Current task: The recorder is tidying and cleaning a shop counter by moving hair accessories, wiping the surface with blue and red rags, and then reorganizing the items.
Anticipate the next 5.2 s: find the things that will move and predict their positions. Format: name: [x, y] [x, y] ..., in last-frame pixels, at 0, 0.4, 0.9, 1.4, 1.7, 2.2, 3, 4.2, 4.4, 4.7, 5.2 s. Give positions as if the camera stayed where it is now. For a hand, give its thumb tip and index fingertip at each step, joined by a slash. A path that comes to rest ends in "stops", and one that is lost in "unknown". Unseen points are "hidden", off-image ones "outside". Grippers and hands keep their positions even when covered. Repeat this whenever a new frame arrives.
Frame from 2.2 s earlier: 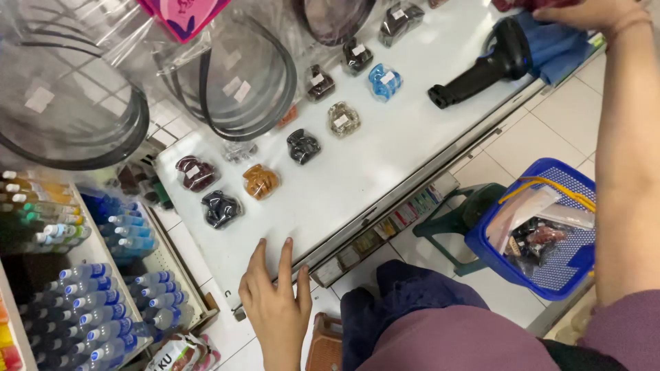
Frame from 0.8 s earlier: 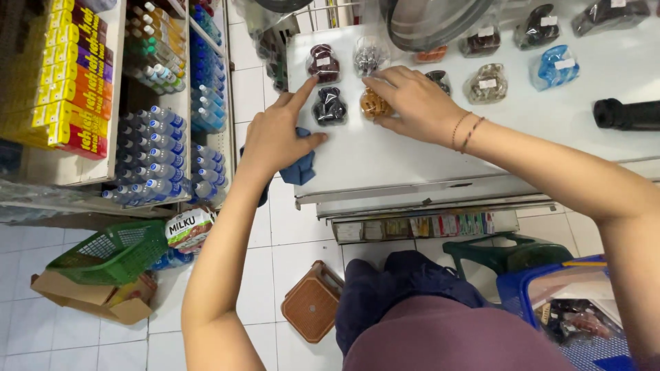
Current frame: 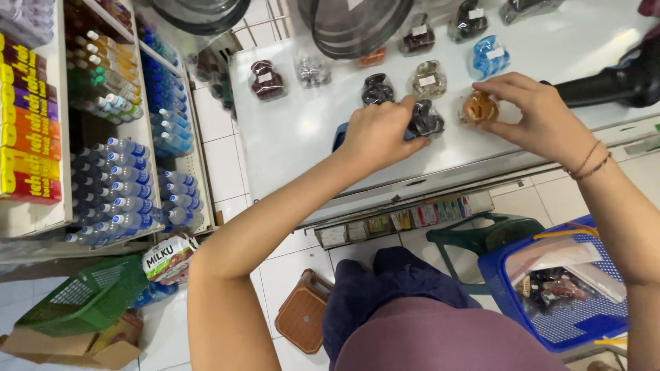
blue rag: [341, 137] [318, 127] [335, 132] [426, 57] [442, 55] [354, 133] [355, 126] [367, 156] [269, 159] [261, 149] [269, 141]
maroon hair claw clip: [266, 79] [266, 79] [266, 79] [266, 79] [266, 79] [266, 79] [266, 79] [266, 79] [254, 76] [269, 76] [286, 81]
black hair claw clip: [425, 118] [461, 97] stops
amber hair claw clip: [478, 108] [488, 98] [520, 102] stops
dark grey hair claw clip: [377, 91] [372, 82] [389, 71] [523, 60] [543, 59] [553, 38] stops
translucent olive hair claw clip: [428, 79] [428, 79] [431, 59] [551, 47] [556, 42] [589, 21] stops
orange hair claw clip: [371, 57] [371, 57] [371, 57] [371, 57] [371, 57] [361, 50] [381, 61] [509, 73] [521, 81] [522, 64] [522, 64]
clear hair claw clip: [312, 70] [312, 70] [312, 70] [312, 70] [312, 70] [312, 70] [312, 70] [312, 70] [312, 70] [312, 70] [333, 78]
dark brown hair claw clip: [418, 36] [418, 36] [418, 36] [418, 36] [418, 36] [418, 36] [454, 46] [551, 10] [551, 10] [551, 10] hidden
left hand: [424, 144]/[405, 115] [404, 111]/[385, 78] [393, 96]/[380, 49] [499, 70]/[506, 27] [511, 65]/[523, 29] [385, 85]/[374, 69] [390, 76]/[369, 50] [395, 121]/[374, 126] [292, 110]/[268, 93] [276, 102]/[254, 45] [298, 100]/[278, 67]
right hand: [481, 127]/[473, 87] [478, 113]/[470, 71] [447, 73]/[422, 42] [555, 63]/[550, 27] [554, 60]/[544, 20] [487, 70]/[479, 27] [456, 70]/[446, 29] [520, 81]/[501, 56] [510, 85]/[498, 60] [378, 110]/[357, 57] [333, 103]/[327, 54]

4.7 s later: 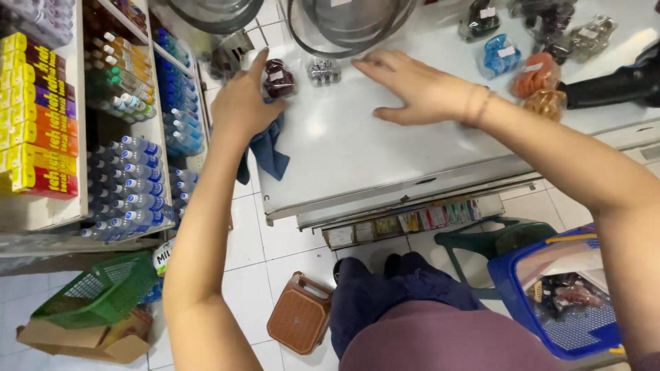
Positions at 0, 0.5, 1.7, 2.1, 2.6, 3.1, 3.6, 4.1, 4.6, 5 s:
blue rag: [266, 149] [274, 143] [322, 148] [293, 130] [325, 127] [319, 153] [308, 68] [311, 69] [313, 119] [293, 55]
maroon hair claw clip: [276, 79] [289, 82] [555, 44] [520, 51] [448, 66] [448, 66] [448, 66] [448, 66] hidden hidden
clear hair claw clip: [323, 71] [333, 78] [524, 45] [492, 53] [428, 70] stops
left hand: [282, 105]/[262, 50] [302, 103]/[284, 72] [307, 170]/[325, 138] [271, 105]/[302, 81] [275, 118]/[293, 85] [297, 179]/[323, 159] [295, 78]/[299, 51] [301, 96]/[303, 82] [293, 146]/[298, 121] [293, 72]/[287, 55]
right hand: [380, 114]/[360, 63] [336, 106]/[332, 59] [530, 76]/[554, 46] [457, 96]/[477, 46] [366, 127]/[341, 90] [355, 194]/[331, 164] [328, 84]/[310, 63] [332, 93]/[310, 79] [346, 143]/[312, 128] [316, 71]/[289, 56]

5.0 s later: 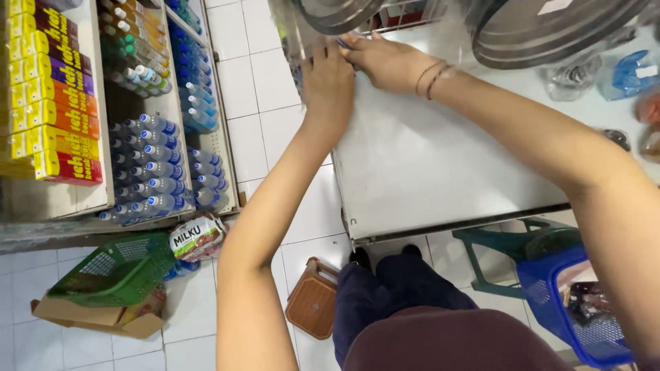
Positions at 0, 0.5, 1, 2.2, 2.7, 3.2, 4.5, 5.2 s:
blue rag: [341, 45] [390, 183] [418, 194] [381, 139] [416, 109] [447, 82] [375, 63] [404, 187]
left hand: [340, 64]/[335, 45] [349, 213]/[386, 199] [368, 216]/[398, 208] [353, 158]/[380, 135] [416, 71]/[431, 57] [431, 72]/[455, 57] [352, 82]/[376, 63] [386, 223]/[407, 205]
right hand: [365, 63]/[336, 46] [449, 199]/[394, 194] [444, 164]/[420, 178] [407, 135]/[380, 130] [478, 34]/[469, 19] [460, 56]/[449, 48] [405, 45]/[383, 38] [431, 219]/[419, 197]

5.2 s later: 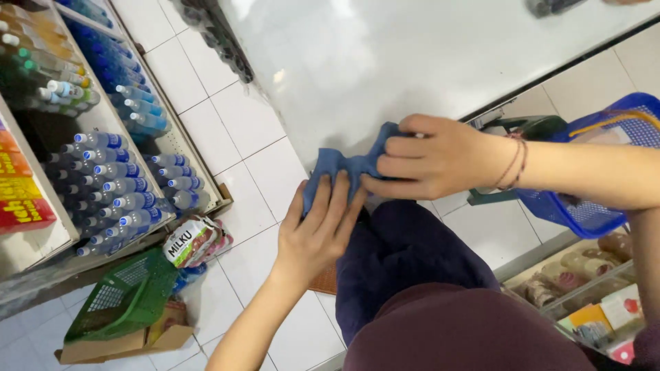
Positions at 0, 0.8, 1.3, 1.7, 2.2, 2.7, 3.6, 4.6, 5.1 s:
blue rag: [351, 168] [454, 141] outside outside [462, 150] [400, 182] outside outside outside
left hand: [343, 210]/[358, 186] [428, 172]/[442, 152] [585, 112]/[612, 81] [651, 80]/outside [447, 178]/[456, 164] [386, 217]/[392, 202] [430, 164]/[423, 140] [656, 123]/outside [424, 125]/[455, 89]
right hand: [386, 193]/[368, 175] [489, 141]/[491, 135] [648, 79]/[628, 76] [637, 75]/[636, 63] [471, 166]/[450, 161] [425, 193]/[399, 190] outside unknown

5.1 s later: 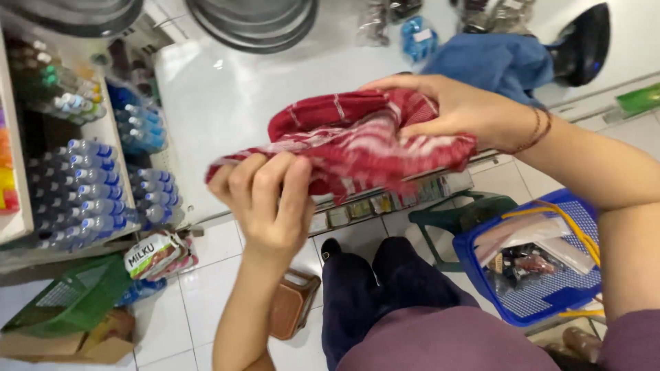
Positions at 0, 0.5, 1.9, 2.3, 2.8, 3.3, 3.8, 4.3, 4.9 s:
red checked rag: [356, 142] [324, 132] [279, 55] [308, 120] [366, 113] [330, 54] [262, 170] [310, 177] [277, 204]
left hand: [300, 174]/[294, 151] [300, 179]/[312, 143] [269, 62]/[260, 31] [282, 153]/[291, 135] [338, 146]/[352, 111] [327, 66]/[326, 54] [239, 183]/[243, 157] [300, 194]/[307, 181] [265, 210]/[252, 199]
right hand: [406, 138]/[365, 80] [341, 166]/[316, 132] [301, 58]/[308, 55] [353, 121]/[309, 119] [395, 134]/[381, 107] [372, 60]/[375, 60] [305, 165]/[296, 147] [328, 199]/[317, 189] [291, 221]/[270, 217]

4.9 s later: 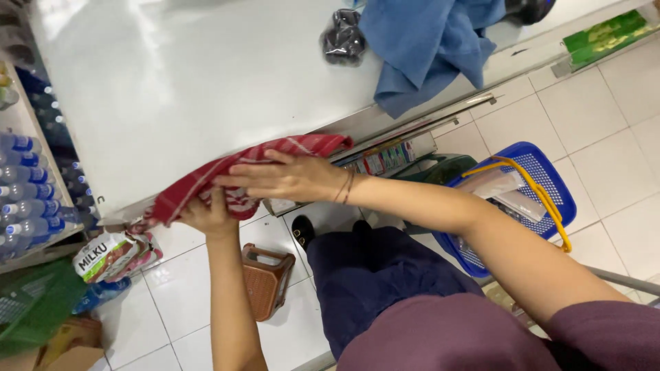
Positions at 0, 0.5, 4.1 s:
red checked rag: [242, 175] [393, 118] hidden
left hand: [232, 185]/[215, 174] [379, 132]/[391, 117] [139, 159]/[108, 105]
right hand: [259, 190]/[235, 188] [414, 125]/[418, 125] [407, 87]/[394, 56]

